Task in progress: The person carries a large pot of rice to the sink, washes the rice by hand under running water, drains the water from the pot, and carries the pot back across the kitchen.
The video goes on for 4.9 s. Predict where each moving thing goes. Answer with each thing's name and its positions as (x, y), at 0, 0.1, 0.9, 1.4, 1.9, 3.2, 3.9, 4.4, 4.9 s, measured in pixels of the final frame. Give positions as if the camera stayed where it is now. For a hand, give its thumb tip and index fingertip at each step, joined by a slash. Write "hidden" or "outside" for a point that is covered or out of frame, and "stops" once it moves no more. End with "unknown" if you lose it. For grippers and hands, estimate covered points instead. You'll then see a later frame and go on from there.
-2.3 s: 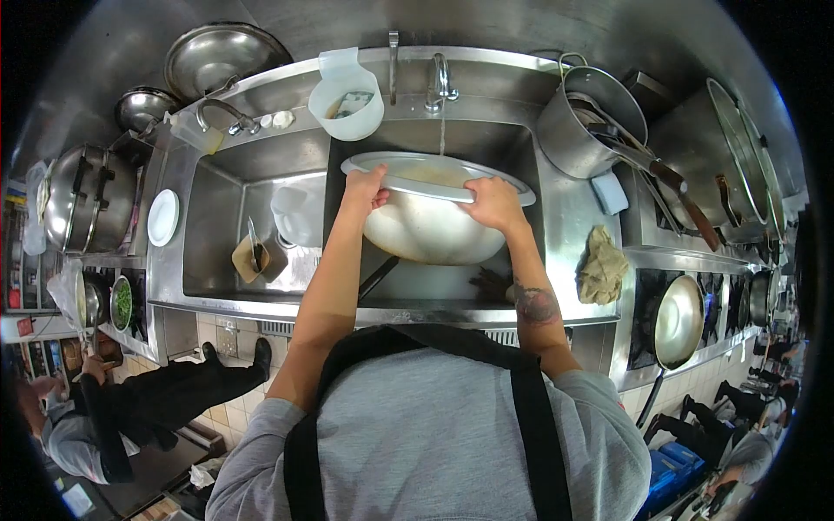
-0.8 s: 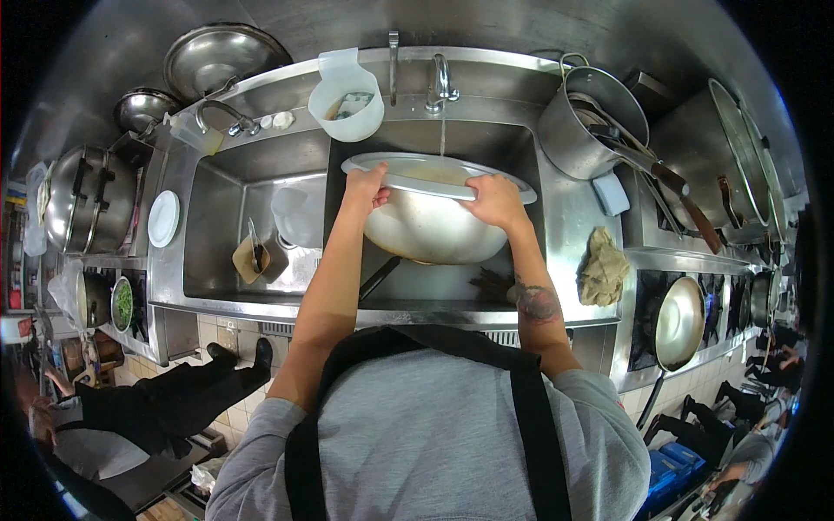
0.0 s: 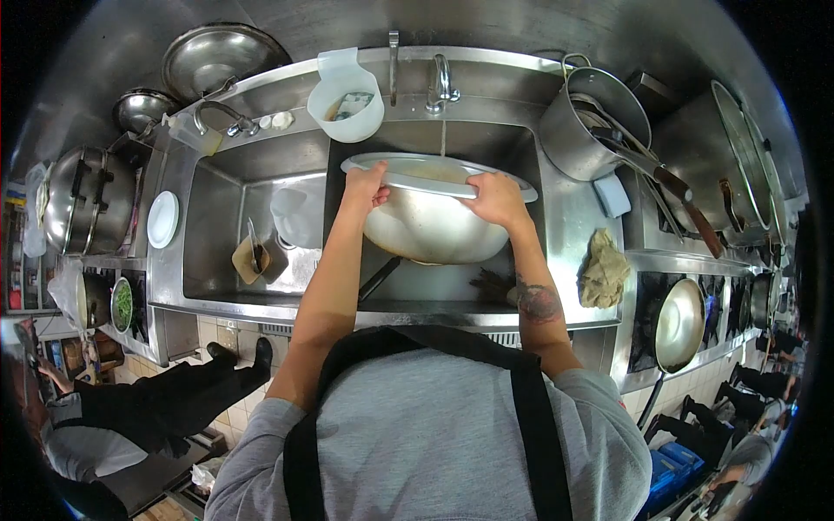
large metal pot of rice: (438, 206) (438, 206) (439, 206) (439, 206) (440, 215) (437, 284) (470, 354) (481, 365) (498, 332)
left hand: (385, 162)/(380, 177) (385, 162)/(380, 176) (386, 161)/(381, 176) (386, 161)/(381, 176) (387, 201)/(379, 208) (343, 342)/(322, 332) (375, 351)/(359, 332) (386, 355)/(367, 342) (229, 159)/(231, 157)
right hand: (459, 198)/(473, 194) (459, 199)/(473, 194) (461, 197)/(475, 193) (461, 197)/(474, 193) (465, 258)/(470, 243) (547, 202)/(555, 215) (603, 319)/(609, 331) (595, 361)/(623, 352) (595, 358)/(619, 356)

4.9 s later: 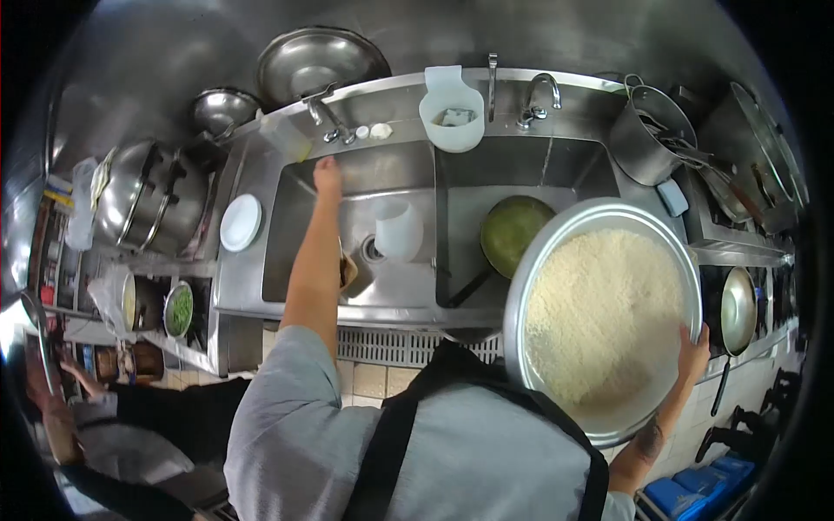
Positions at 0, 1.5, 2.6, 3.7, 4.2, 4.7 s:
large metal pot of rice: (603, 319) (592, 326) (593, 325) (591, 326) (592, 327) (586, 318)
translucent plastic pitcher: (397, 229) (399, 224) (368, 208) (387, 214) stops
left hand: (332, 160)/(332, 160) (398, 229)/(383, 228) (353, 186)/(344, 193) (376, 201)/(361, 198) (382, 211)/(370, 205) (475, 194)/(473, 203)
right hand: (687, 326)/(703, 322) (674, 342)/(692, 344) (672, 341)/(689, 345) (674, 339)/(686, 343) (674, 339)/(687, 344) (681, 344)/(687, 355)

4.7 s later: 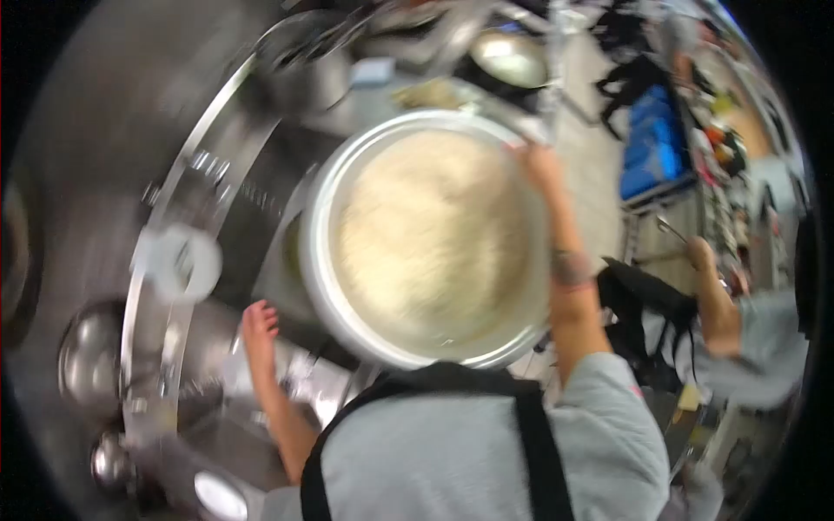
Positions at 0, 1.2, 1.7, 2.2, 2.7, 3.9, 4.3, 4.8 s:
large metal pot of rice: (427, 238) (452, 241) (462, 236) (436, 236) (430, 234) (449, 224) (435, 238) (453, 241)
chrome faucet handle: (134, 405) (134, 405) (134, 405) (134, 405) (134, 405) (156, 388) (148, 402) (148, 402)
left hand: (254, 308)/(263, 306) (341, 145)/(327, 169) (353, 137)/(335, 160) (298, 155)/(297, 156) (190, 381)/(194, 381) (172, 386)/(177, 386) (246, 365)/(238, 367) (327, 175)/(315, 186)
right hand: (509, 149)/(523, 144) (521, 171)/(523, 150) (534, 164)/(535, 150) (524, 164)/(528, 148) (519, 169)/(522, 146) (522, 163)/(525, 147) (525, 169)/(536, 151) (531, 173)/(539, 163)

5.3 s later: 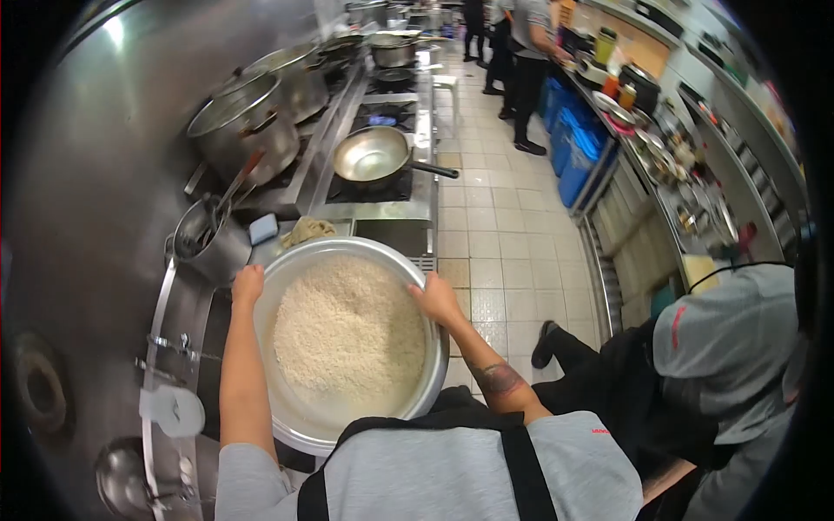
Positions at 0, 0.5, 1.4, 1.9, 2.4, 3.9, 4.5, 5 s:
large metal pot of rice: (348, 339) (398, 319) (544, 225) (543, 151) (525, 107) (467, 52) (452, 34) (452, 26)
left hand: (257, 265)/(256, 273) (380, 218)/(368, 224) (539, 155)/(524, 158) (536, 106)/(524, 110) (501, 73)/(491, 78) (447, 42)/(441, 46) (432, 27)/(426, 30) (431, 19)/(426, 22)
right hand: (411, 286)/(427, 285) (484, 327)/(495, 332) (610, 248)/(606, 249) (596, 167)/(596, 169) (567, 111)/(566, 112) (492, 46)/(492, 49) (473, 28)/(473, 30) (469, 23)/(469, 25)

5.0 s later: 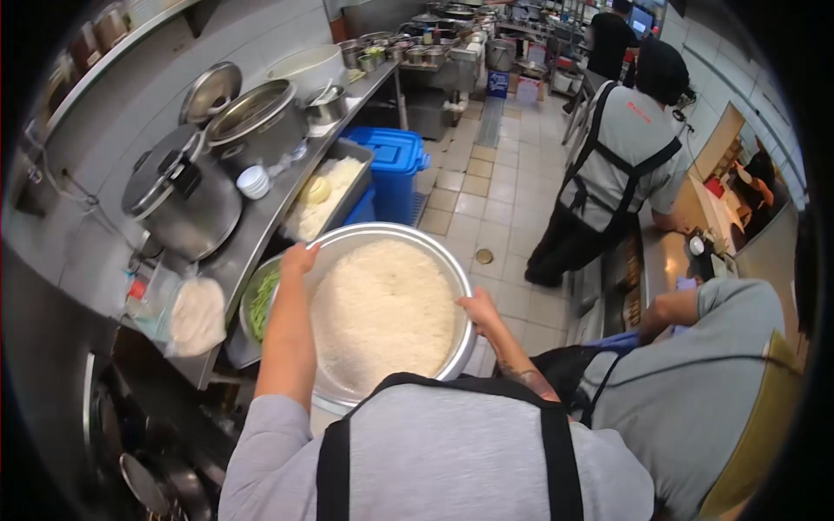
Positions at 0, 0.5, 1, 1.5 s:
large metal pot of rice: (378, 315) (401, 192) (428, 124) (414, 88)
left hand: (319, 243)/(302, 252) (355, 141)/(341, 150) (389, 92)/(375, 98) (367, 72)/(355, 78)
right hand: (458, 303)/(461, 297) (465, 182)/(467, 183) (478, 116)/(479, 117) (449, 73)/(448, 73)

